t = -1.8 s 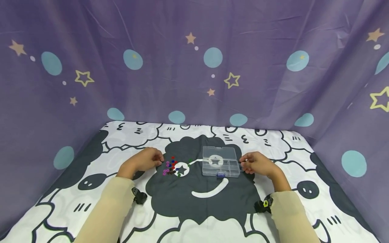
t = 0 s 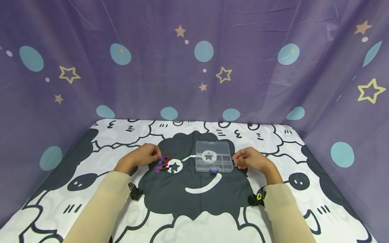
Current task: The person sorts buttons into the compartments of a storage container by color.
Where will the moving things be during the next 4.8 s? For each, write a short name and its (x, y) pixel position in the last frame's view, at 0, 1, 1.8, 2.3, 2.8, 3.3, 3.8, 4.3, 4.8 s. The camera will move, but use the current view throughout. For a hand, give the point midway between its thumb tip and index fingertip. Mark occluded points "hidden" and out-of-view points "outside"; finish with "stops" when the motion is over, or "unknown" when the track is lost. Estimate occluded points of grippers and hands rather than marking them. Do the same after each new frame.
purple button: (161, 159) (173, 154) (182, 152) (189, 152) (196, 155) (199, 158) stops
left hand: (155, 158) (168, 154) (177, 152) (184, 151) (190, 154) (190, 155) (179, 151) (167, 152) (158, 156)

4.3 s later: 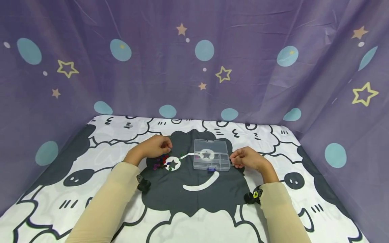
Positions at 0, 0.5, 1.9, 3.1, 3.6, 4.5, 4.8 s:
purple button: hidden (159, 160) (158, 159) (164, 153) (171, 152) (186, 151) (191, 153)
left hand: (166, 149) (156, 154) (153, 160) (158, 153) (167, 153) (181, 153) (185, 153)

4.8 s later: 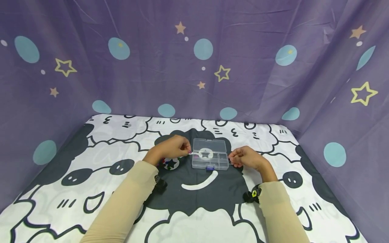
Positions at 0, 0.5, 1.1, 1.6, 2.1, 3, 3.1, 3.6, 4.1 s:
left hand: (184, 152) (188, 154) (191, 152) (191, 152) (180, 151) (156, 155) (154, 156) (148, 162) (148, 165)

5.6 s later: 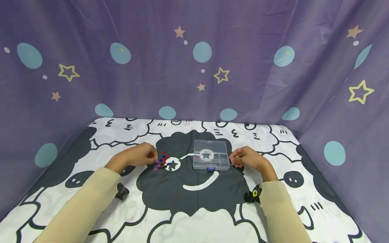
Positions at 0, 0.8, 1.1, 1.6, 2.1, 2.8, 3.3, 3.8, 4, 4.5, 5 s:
purple button: (157, 162) (167, 160) (173, 158) (183, 156) (190, 154) (197, 156) (197, 157) hidden hidden hidden hidden
left hand: (151, 162) (164, 159) (169, 157) (178, 156) (185, 154) (192, 154) (189, 154) (180, 154) (176, 154) (163, 157) (154, 163)

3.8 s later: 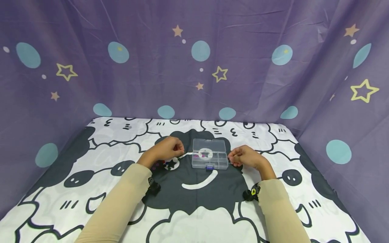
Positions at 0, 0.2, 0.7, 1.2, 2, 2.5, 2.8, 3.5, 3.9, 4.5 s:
purple button: (158, 165) (158, 165) (158, 165) (158, 165) (157, 164) (157, 163) (159, 161) (171, 154) (179, 152) (190, 152)
left hand: (179, 153) (174, 153) (161, 156) (153, 162) (151, 165) (150, 162) (152, 160) (167, 155) (175, 153) (184, 152)

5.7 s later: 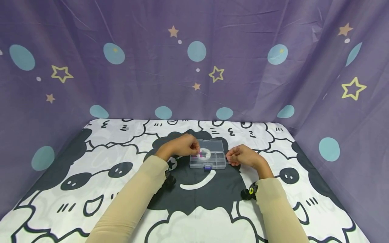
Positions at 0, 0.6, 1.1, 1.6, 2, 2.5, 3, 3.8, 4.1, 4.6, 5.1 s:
purple button: (152, 170) (152, 170) (152, 170) (152, 170) (152, 170) (152, 170) (151, 169) (150, 169) (150, 168) (152, 166) (160, 161)
left hand: (193, 153) (186, 153) (174, 154) (164, 157) (154, 160) (147, 166) (147, 170) (146, 170) (145, 169) (146, 166) (154, 162)

